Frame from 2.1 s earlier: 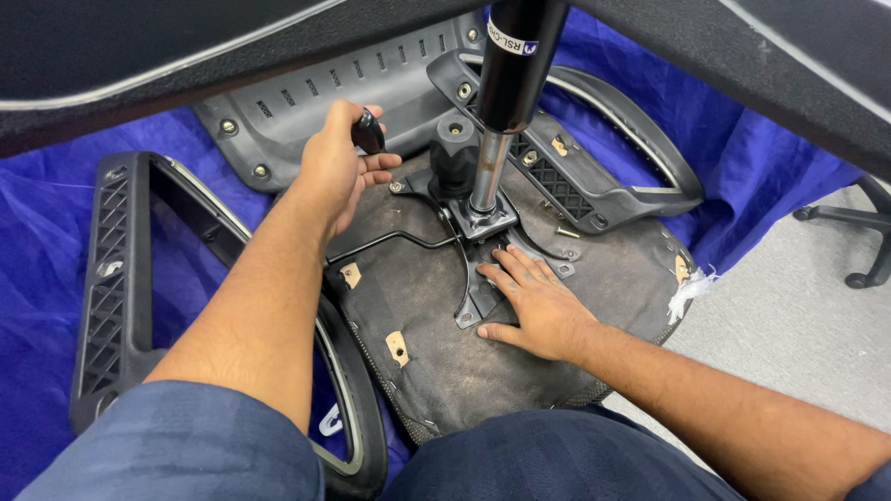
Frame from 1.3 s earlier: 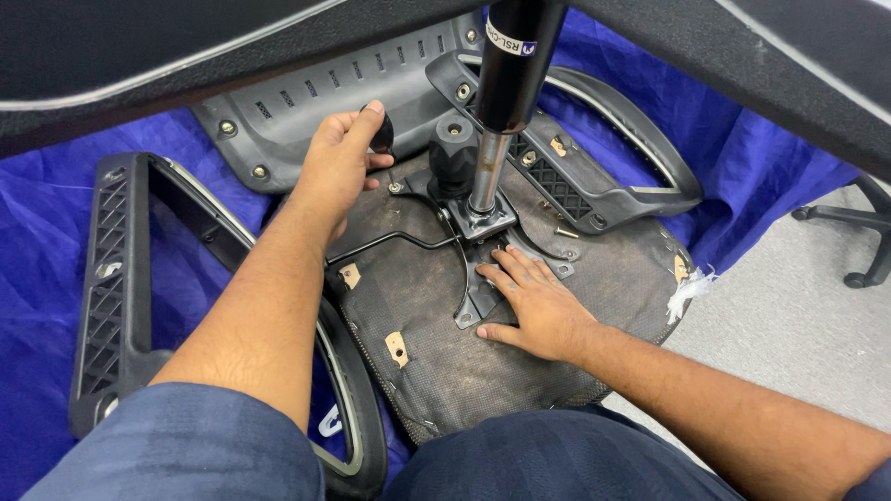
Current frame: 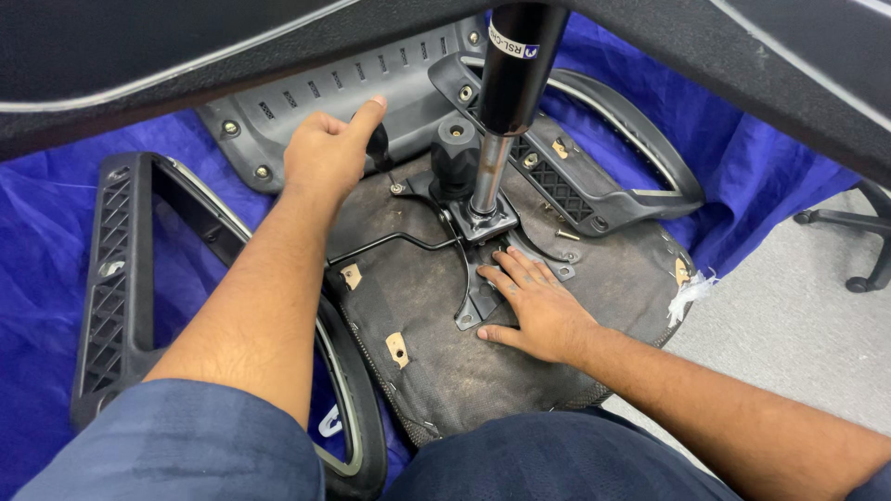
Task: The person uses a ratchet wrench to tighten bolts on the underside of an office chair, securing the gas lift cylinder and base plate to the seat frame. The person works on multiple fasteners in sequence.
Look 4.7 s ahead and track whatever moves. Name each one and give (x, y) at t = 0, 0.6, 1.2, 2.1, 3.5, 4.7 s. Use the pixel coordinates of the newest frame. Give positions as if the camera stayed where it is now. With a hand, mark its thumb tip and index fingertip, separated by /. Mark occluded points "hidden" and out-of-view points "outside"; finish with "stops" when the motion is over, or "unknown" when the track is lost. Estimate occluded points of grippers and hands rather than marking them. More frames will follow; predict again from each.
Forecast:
black-handled screwdriver: (377, 143) (381, 146) (360, 126) (360, 124) (394, 141) (388, 148)
left hand: (381, 106)/(355, 144) (370, 99)/(371, 171) (332, 83)/(392, 149) (338, 102)/(356, 90) (399, 121)/(391, 127) (399, 115)/(359, 154)

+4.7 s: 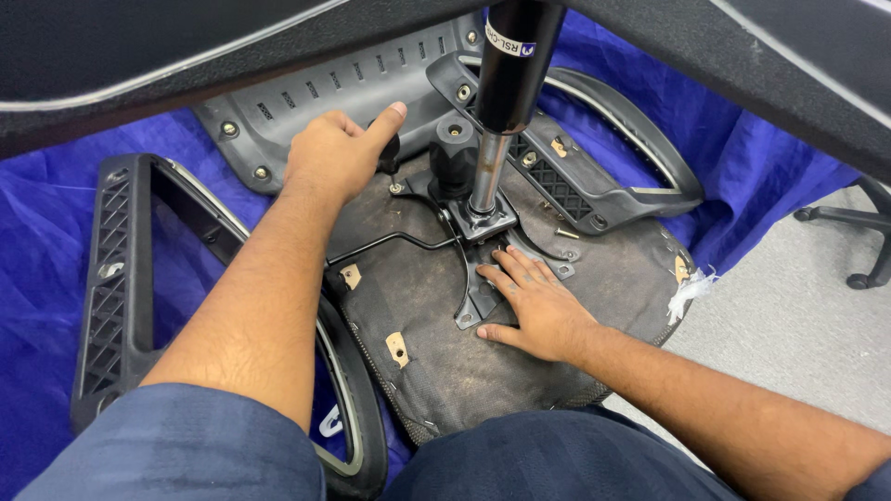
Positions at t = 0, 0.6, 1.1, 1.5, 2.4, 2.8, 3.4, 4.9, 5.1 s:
left hand: (399, 115)/(360, 155) (385, 104)/(361, 172) (359, 100)/(384, 126) (376, 116)/(391, 117) (401, 116)/(378, 143) (386, 112)/(355, 148) (360, 95)/(344, 162) (415, 122)/(387, 128) (408, 120)/(385, 124)

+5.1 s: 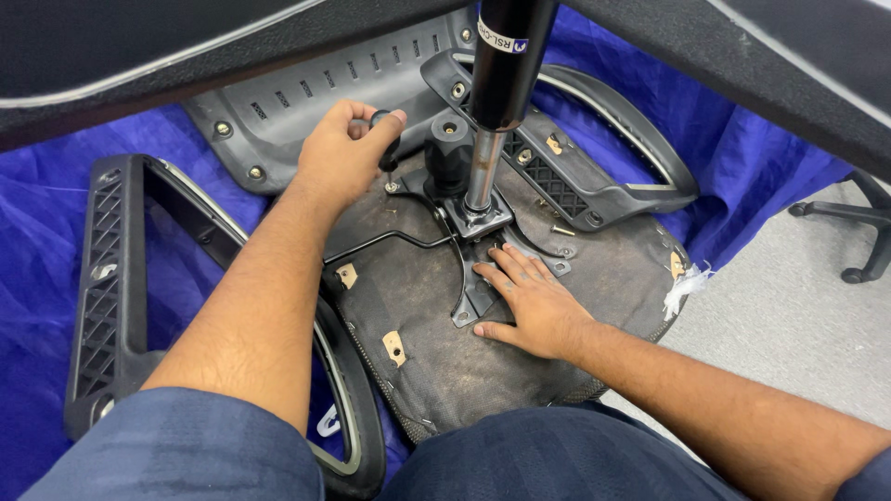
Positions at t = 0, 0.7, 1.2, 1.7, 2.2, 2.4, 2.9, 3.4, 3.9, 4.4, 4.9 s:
left hand: (402, 120)/(379, 124) (407, 127)/(359, 150) (385, 119)/(346, 138) (379, 102)/(358, 119) (359, 98)/(371, 129) (353, 107)/(373, 133) (395, 112)/(371, 146) (399, 106)/(394, 114) (408, 109)/(399, 120) stops

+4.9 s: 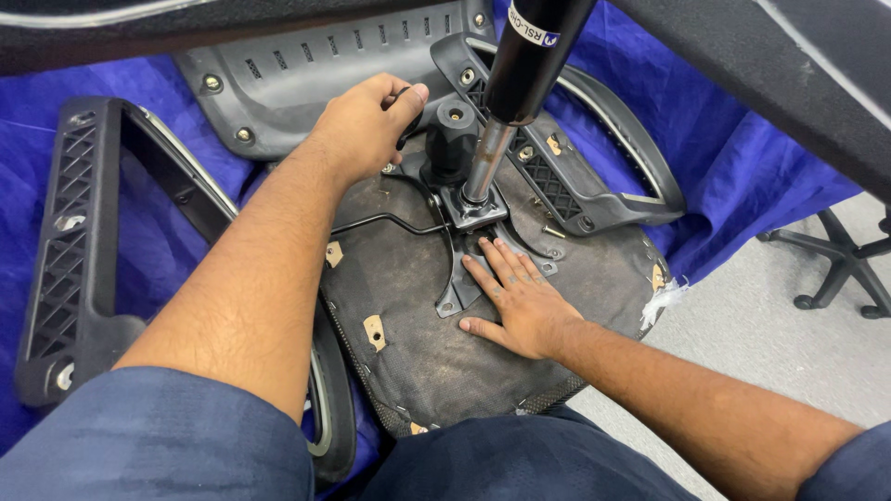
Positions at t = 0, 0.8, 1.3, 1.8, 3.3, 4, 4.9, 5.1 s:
black-handled screwdriver: (409, 121) (406, 125) (410, 130) (394, 112) (404, 139) (384, 115) (381, 122) (373, 111)
left hand: (424, 90)/(410, 103) (424, 93)/(408, 103) (426, 98)/(399, 111) (409, 88)/(370, 106) (429, 103)/(406, 142) (386, 65)/(383, 100) (387, 79)/(395, 107) (370, 80)/(387, 88)

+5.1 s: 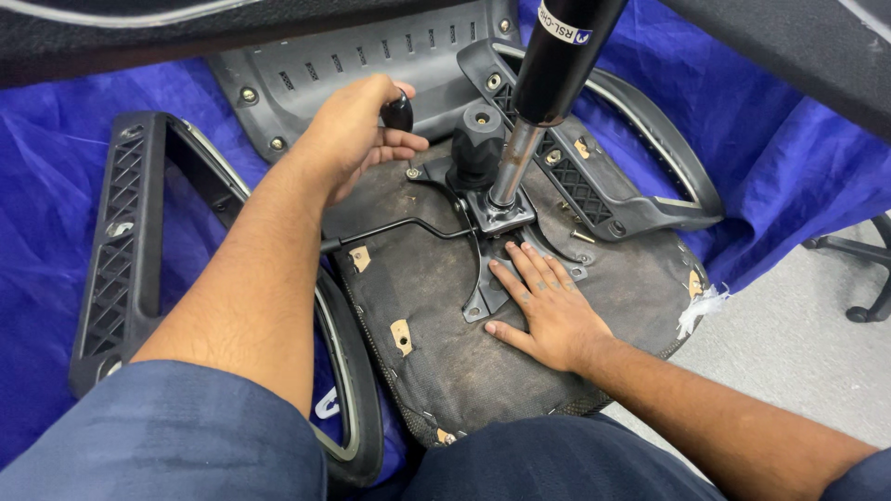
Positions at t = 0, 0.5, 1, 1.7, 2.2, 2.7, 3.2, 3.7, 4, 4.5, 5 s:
black-handled screwdriver: (398, 116) (419, 122) (428, 140) (427, 138) (420, 129) (415, 127) (414, 124) (416, 123) (422, 125) (434, 127) (427, 128)
left hand: (396, 84)/(412, 93) (424, 106)/(428, 105) (444, 132)/(443, 120) (448, 135)/(421, 129) (449, 120)/(421, 127) (447, 120)/(402, 130) (444, 113)/(419, 103) (417, 90)/(439, 98) (430, 96)/(444, 102) (448, 118)/(436, 117) (441, 109)/(420, 114)

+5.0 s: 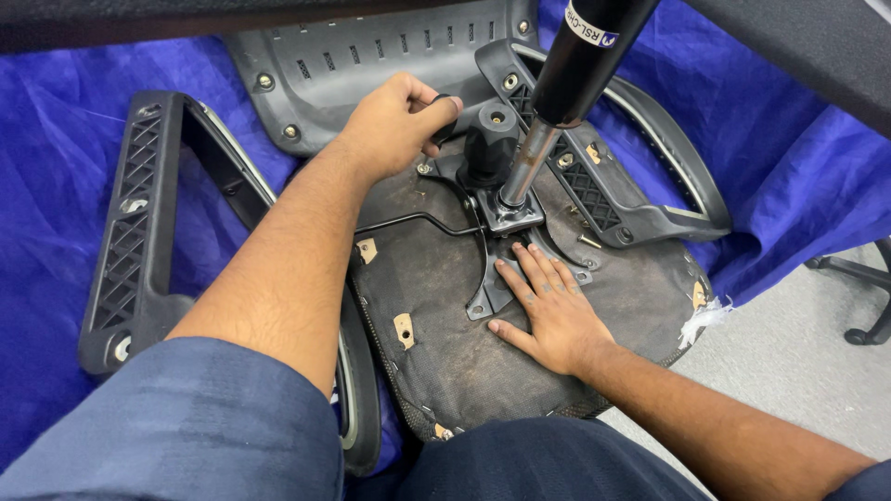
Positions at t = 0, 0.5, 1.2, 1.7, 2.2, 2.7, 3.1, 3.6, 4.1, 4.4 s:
black-handled screwdriver: (444, 122) (444, 121) (447, 122) (452, 124) (452, 129) (461, 141) (457, 142) (447, 136) stops
left hand: (460, 104)/(438, 108) (466, 106)/(453, 105) (479, 115)/(444, 118) (484, 120)/(437, 123) (487, 129)/(460, 123) (496, 152)/(453, 141) (488, 151)/(439, 142) (481, 137)/(439, 130) (483, 135)/(441, 139) (488, 132)/(437, 141)

